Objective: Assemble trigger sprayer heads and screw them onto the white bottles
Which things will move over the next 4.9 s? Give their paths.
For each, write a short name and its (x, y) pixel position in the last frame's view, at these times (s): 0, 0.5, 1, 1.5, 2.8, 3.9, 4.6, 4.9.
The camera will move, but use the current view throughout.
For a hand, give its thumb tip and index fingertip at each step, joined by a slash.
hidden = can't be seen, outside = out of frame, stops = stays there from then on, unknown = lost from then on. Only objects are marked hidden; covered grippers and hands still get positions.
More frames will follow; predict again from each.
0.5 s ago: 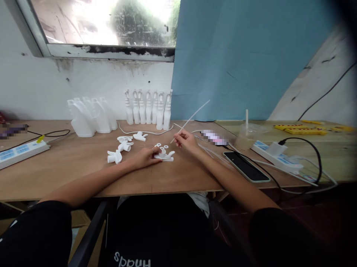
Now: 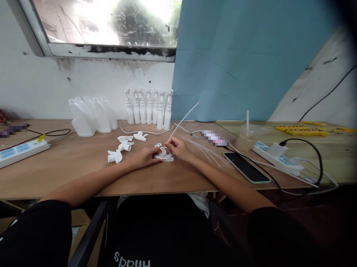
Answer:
white trigger sprayer head: (164, 154) (164, 155) (164, 156) (160, 146) (176, 133) (207, 123) (181, 132) (182, 133)
thin translucent dip tube: (182, 120) (173, 120) (164, 122) (153, 126) hidden (179, 127) hidden hidden
white plastic bottle: (82, 121) (82, 121) (82, 121) (82, 121) hidden (133, 128) (151, 136) (151, 136)
left hand: (162, 161)/(160, 155) (162, 161)/(162, 149) (162, 161)/(161, 153) (161, 152)/(156, 141) unknown
right hand: (165, 143)/(168, 146) (162, 145)/(165, 149) (160, 147)/(166, 151) (163, 151)/(164, 145) (174, 136)/(178, 133) (211, 119)/(207, 121) (181, 133)/(181, 130) (178, 137)/(181, 130)

